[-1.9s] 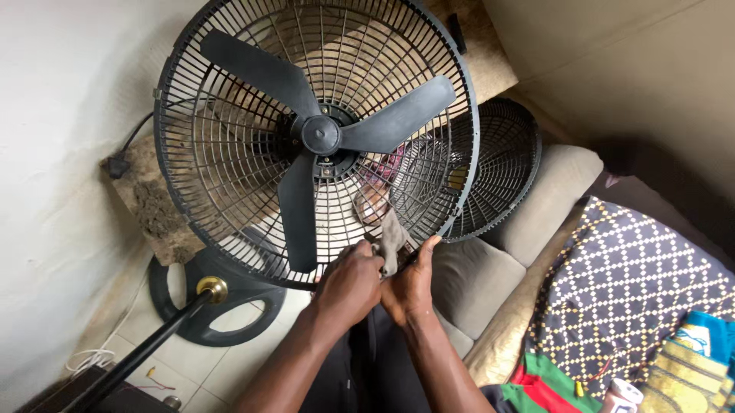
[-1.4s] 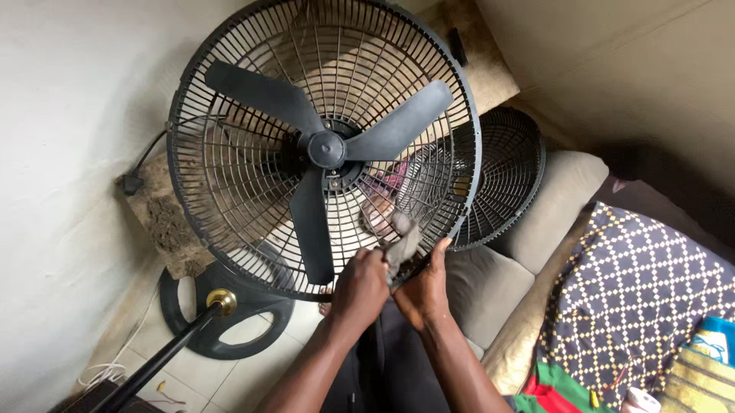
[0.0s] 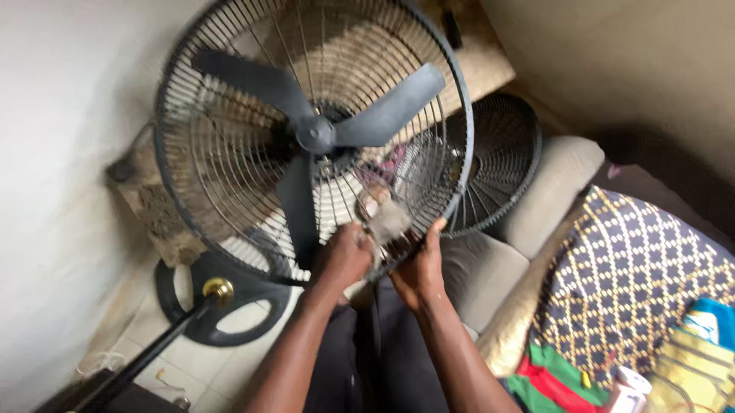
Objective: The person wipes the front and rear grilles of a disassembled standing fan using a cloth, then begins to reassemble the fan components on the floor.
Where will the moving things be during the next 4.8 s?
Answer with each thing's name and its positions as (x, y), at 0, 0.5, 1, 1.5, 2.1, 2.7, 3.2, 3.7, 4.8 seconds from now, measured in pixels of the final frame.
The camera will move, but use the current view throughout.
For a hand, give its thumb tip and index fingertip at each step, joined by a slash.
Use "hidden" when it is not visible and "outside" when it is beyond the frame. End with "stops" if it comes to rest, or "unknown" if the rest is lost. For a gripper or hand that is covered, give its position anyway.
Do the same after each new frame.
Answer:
black fan head with grille and three blades: (315, 135) (319, 142) (311, 141) (318, 141) (314, 137) (320, 138) (321, 128) (327, 133) (342, 138)
grey cleaning cloth: (387, 225) (394, 232) (384, 231) (391, 232) (395, 226) (392, 229) (405, 213) (412, 223) (428, 231)
left hand: (364, 244)/(362, 236) (377, 263)/(386, 255) (355, 254)/(358, 247) (376, 267)/(384, 257) (382, 271)/(384, 262) (378, 257)/(382, 251) (391, 245)/(396, 236) (396, 253)/(402, 249) (411, 267)/(418, 259)
right hand: (444, 226)/(392, 218) (444, 227)/(390, 214) (445, 225)/(388, 215) (432, 245)/(383, 229) (433, 241)/(388, 225) (442, 241)/(384, 228) (452, 220)/(397, 213) (459, 223)/(406, 211) (478, 220)/(421, 213)

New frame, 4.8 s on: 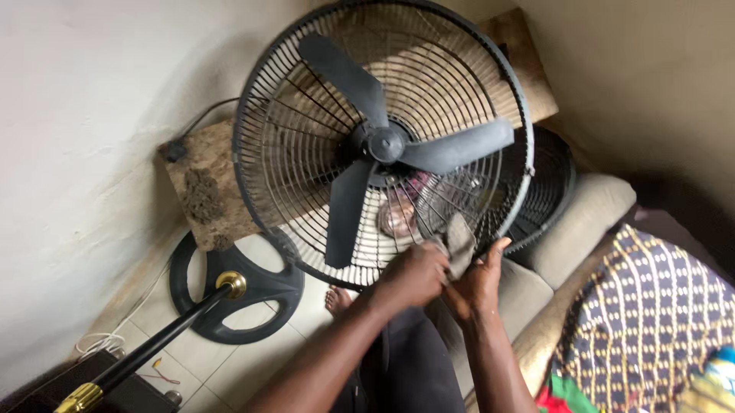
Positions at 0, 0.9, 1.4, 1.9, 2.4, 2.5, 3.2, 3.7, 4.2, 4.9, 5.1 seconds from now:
black fan head with grille and three blades: (385, 143) (390, 138) (385, 142) (393, 146) (397, 144) (389, 133) (374, 142) (359, 148) (357, 151) (370, 149) (372, 150)
grey cleaning cloth: (457, 242) (451, 234) (447, 246) (444, 245) (452, 265) (450, 258) (443, 213) (434, 208) (451, 226) (465, 210) (496, 240)
left hand: (437, 275)/(444, 269) (437, 271)/(442, 269) (441, 257)/(438, 253) (430, 270)/(438, 264) (433, 297)/(433, 295) (437, 291)/(432, 290) (449, 241)/(448, 232) (432, 246)/(417, 217) (445, 233)/(435, 224) (455, 235)/(454, 206) (486, 243)/(487, 233)
right hand: (509, 236)/(450, 225) (494, 249)/(444, 233) (495, 242)/(443, 230) (486, 263)/(439, 238) (495, 261)/(443, 240) (496, 247)/(436, 233) (513, 222)/(452, 217) (513, 221)/(448, 206) (509, 220)/(453, 214) (536, 197)/(491, 202) (538, 196)/(480, 196)

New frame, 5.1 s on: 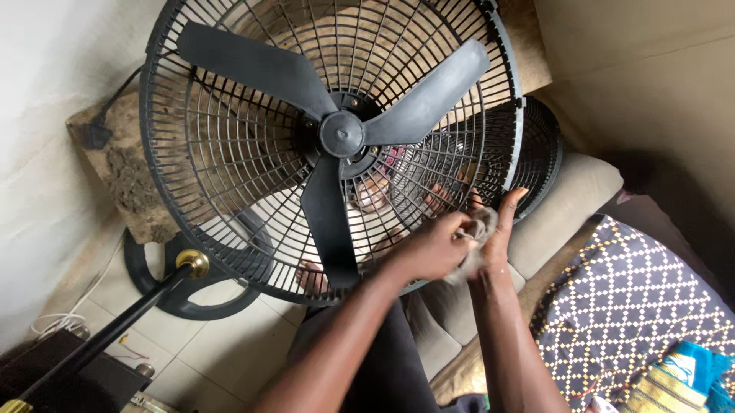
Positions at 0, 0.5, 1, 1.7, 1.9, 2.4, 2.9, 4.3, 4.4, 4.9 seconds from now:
black fan head with grille and three blades: (340, 134) (335, 132) (330, 139) (339, 141) (326, 131) (333, 140) (326, 135) (330, 146) (315, 142) (339, 132)
grey cleaning cloth: (477, 239) (433, 221) (449, 260) (395, 197) (347, 197) (336, 216) (404, 247) (492, 246) (429, 208) (477, 241)
left hand: (465, 243)/(467, 230) (426, 232)/(420, 219) (440, 267)/(435, 243) (398, 212)/(382, 206) (345, 220)/(328, 202) (331, 240)/(333, 221) (382, 265)/(397, 256) (472, 271)/(492, 257) (461, 269)/(470, 254) (453, 266)/(471, 261)
right hand: (525, 195)/(461, 188) (537, 179)/(476, 176) (521, 171)/(464, 165) (501, 230)/(442, 207) (496, 219)/(435, 198) (500, 221)/(442, 206) (486, 231)/(419, 216) (483, 226)/(441, 218) (490, 224)/(452, 229) (516, 202)/(454, 183)

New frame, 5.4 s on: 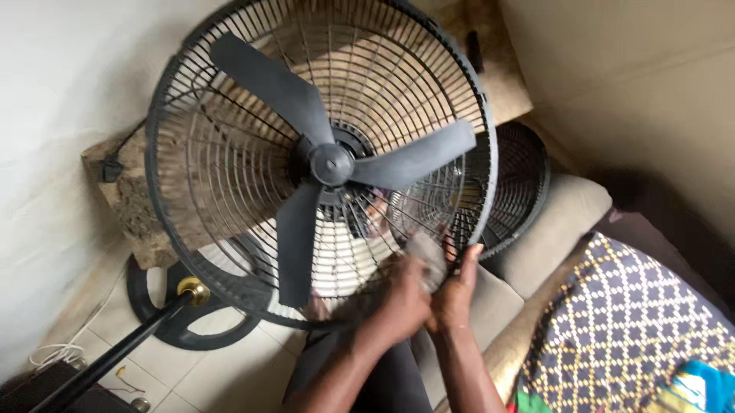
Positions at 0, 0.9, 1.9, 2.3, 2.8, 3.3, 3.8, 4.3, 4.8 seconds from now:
black fan head with grille and three blades: (330, 164) (325, 174) (327, 161) (330, 176) (313, 166) (326, 171) (325, 167) (321, 177) (323, 175)
grey cleaning cloth: (426, 259) (471, 289) (450, 254) (449, 259) (453, 206) (437, 251) (417, 252) (389, 285) (284, 241)
left hand: (425, 287)/(425, 255) (463, 298)/(463, 274) (441, 261)/(435, 254) (459, 280)/(462, 259) (477, 249)/(461, 233) (420, 272)/(418, 240) (397, 266)/(397, 254) (365, 311)/(365, 301) (273, 260)/(269, 237)
right hand: (480, 253)/(437, 232) (504, 198)/(451, 184) (502, 216)/(460, 201) (501, 214)/(456, 199) (488, 203)/(448, 198) (500, 205)/(458, 195) (501, 201)/(459, 190) (500, 205)/(451, 192) (533, 233)/(488, 209)

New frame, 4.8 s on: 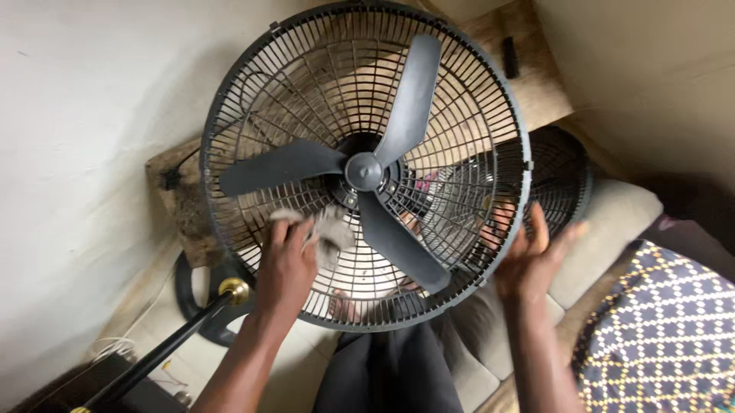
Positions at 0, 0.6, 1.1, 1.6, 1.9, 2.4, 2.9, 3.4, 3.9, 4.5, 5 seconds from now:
black fan head with grille and three blades: (363, 170) (381, 162) (373, 150) (380, 145) (379, 149) (374, 153) (359, 155) (359, 156) (360, 154) (355, 140) (341, 151)
grey cleaning cloth: (324, 231) (355, 209) (370, 218) (380, 204) (380, 238) (382, 226) (339, 191) (353, 206) (339, 225) (370, 277) (410, 267)
left hand: (313, 248)/(310, 226) (354, 223)/(354, 213) (354, 241)/(354, 234) (374, 219)/(371, 200) (367, 236)/(360, 243) (370, 217)/(370, 215) (328, 204)/(325, 192) (344, 206)/(345, 190) (314, 232)/(314, 216) (354, 291)/(354, 281) (406, 284)/(398, 271)
right hand: (578, 236)/(529, 210) (429, 279)/(424, 269) (422, 277)/(399, 260) (419, 272)/(409, 263) (418, 274)/(412, 262) (417, 282)/(415, 264) (421, 278)/(407, 270) (445, 263)/(422, 258) (426, 260)/(420, 255) (431, 257)/(418, 238) (441, 240)/(421, 230)

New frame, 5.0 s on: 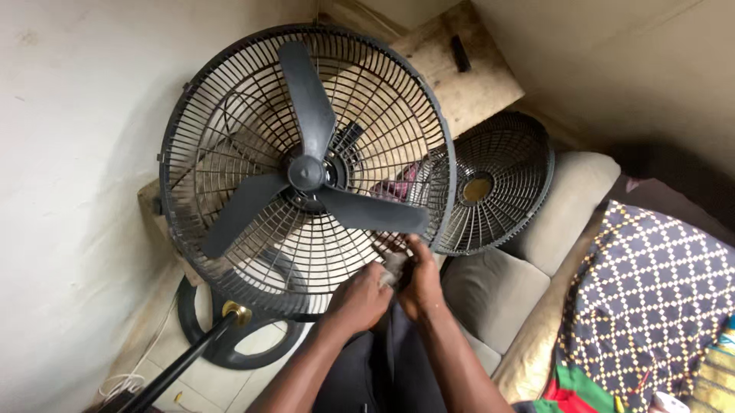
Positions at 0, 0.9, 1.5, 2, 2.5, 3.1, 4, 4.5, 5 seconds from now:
black fan head with grille and three blades: (305, 173) (290, 181) (292, 190) (296, 192) (293, 191) (287, 179) (303, 192) (301, 191) (317, 196)
grey cleaning cloth: (390, 268) (416, 247) (361, 218) (365, 206) (359, 204) (400, 185) (414, 222) (415, 228) (454, 271)
left hand: (388, 285)/(380, 274) (401, 252)/(405, 235) (373, 231)/(350, 210) (370, 228)/(357, 196) (358, 216)/(344, 200) (409, 193)/(406, 184) (416, 221)/(407, 209) (435, 235)/(438, 237) (456, 264)/(448, 262)
right hand: (412, 237)/(394, 232) (448, 191)/(419, 186) (446, 201)/(418, 194) (446, 201)/(420, 194) (442, 201)/(420, 195) (441, 209)/(412, 204) (445, 210)/(418, 219) (466, 212)/(430, 217) (470, 207)/(434, 207)

